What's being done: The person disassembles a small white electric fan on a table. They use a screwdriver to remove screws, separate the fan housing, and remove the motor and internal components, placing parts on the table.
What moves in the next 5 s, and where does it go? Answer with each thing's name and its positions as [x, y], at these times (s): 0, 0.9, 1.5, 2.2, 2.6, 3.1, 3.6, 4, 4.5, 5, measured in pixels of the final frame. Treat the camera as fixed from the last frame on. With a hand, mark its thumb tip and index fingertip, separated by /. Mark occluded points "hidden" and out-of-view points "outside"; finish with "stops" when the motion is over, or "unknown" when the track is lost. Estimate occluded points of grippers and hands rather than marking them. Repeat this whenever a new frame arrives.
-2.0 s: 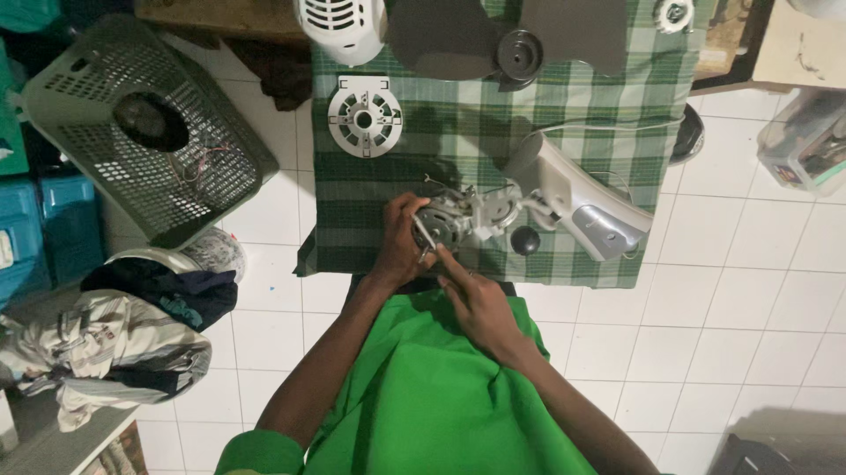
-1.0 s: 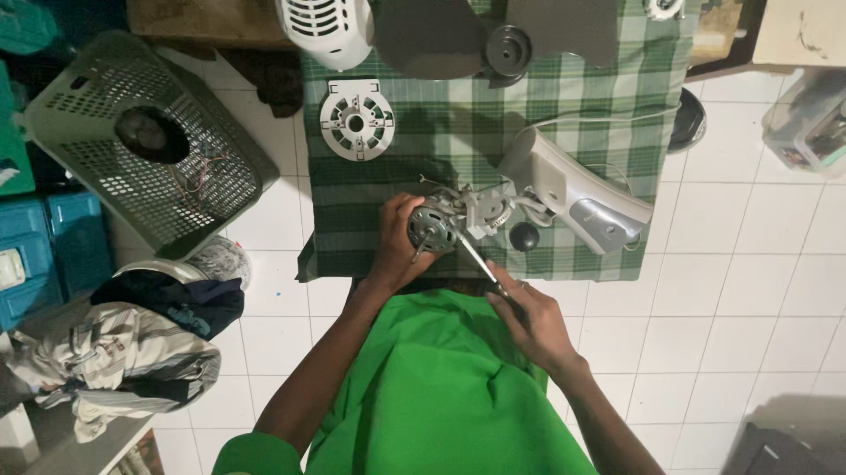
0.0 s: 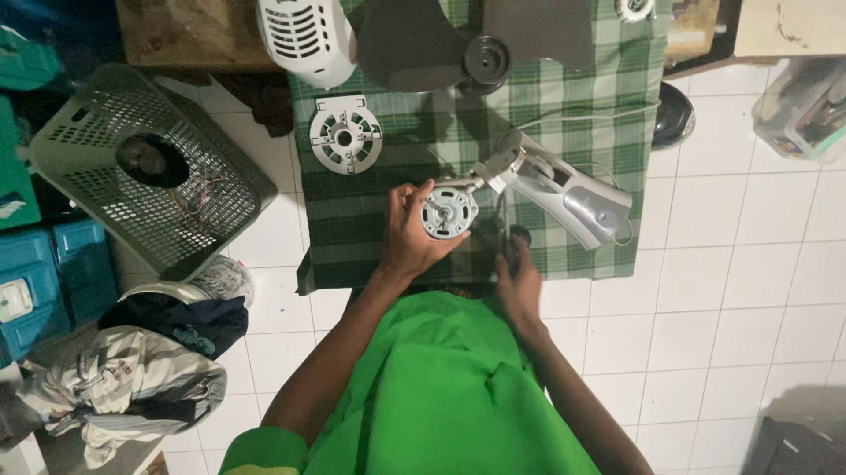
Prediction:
screwdriver with dark handle: [506, 237] hidden hidden hidden hidden hidden [475, 223] [432, 255] [432, 246] [441, 234]
left hand: [464, 236]/[430, 182] [442, 223]/[428, 182] [439, 228]/[428, 183] [441, 228]/[426, 183] [436, 228]/[427, 185] [438, 226]/[429, 181] [448, 234]/[412, 171] [451, 236]/[417, 179] [449, 240]/[415, 185] [448, 238]/[400, 180]
right hand: [500, 256]/[516, 234] [442, 223]/[439, 234] [438, 225]/[434, 242] [437, 229]/[432, 229] [435, 225]/[421, 221] [428, 226]/[415, 232] [456, 239]/[478, 235] [435, 288]/[442, 258] [426, 262]/[431, 243] [437, 249]/[434, 246]

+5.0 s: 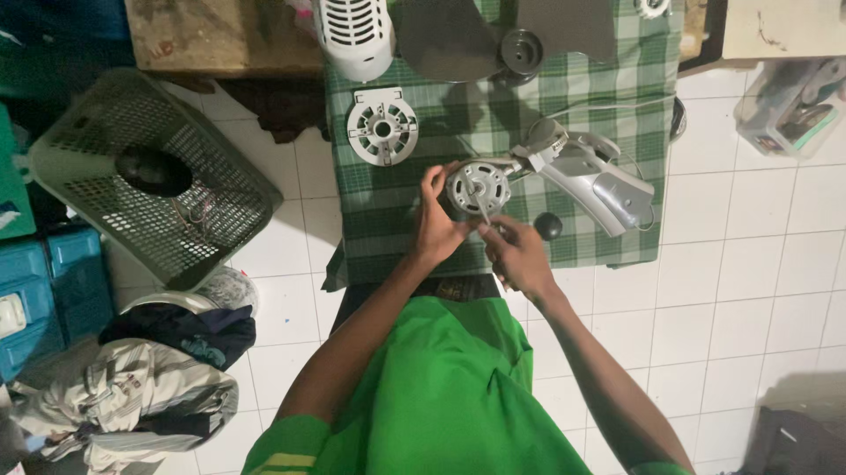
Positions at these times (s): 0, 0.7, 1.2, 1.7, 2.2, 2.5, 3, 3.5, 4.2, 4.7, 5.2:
screwdriver with dark handle: [485, 218] [474, 235] [468, 250] [487, 217] [487, 217] [487, 214] [482, 218] [533, 231] [525, 224] [516, 233] [524, 235]
left hand: [489, 223]/[440, 168] [486, 223]/[436, 166] [488, 221]/[440, 167] [490, 223]/[439, 168] [489, 223]/[439, 167] [489, 224]/[440, 168] [488, 229]/[440, 167] [474, 222]/[470, 209] [463, 224]/[465, 213] [476, 216]/[476, 206] [472, 215]/[478, 203]
right hand: [484, 231]/[477, 231] [480, 248]/[480, 243] [472, 273]/[472, 257] [486, 231]/[485, 231] [486, 226]/[489, 227] [488, 222]/[486, 225] [486, 227]/[486, 223] [533, 241]/[531, 246] [528, 236]/[528, 238] [522, 246]/[522, 244] [542, 257]/[536, 239]

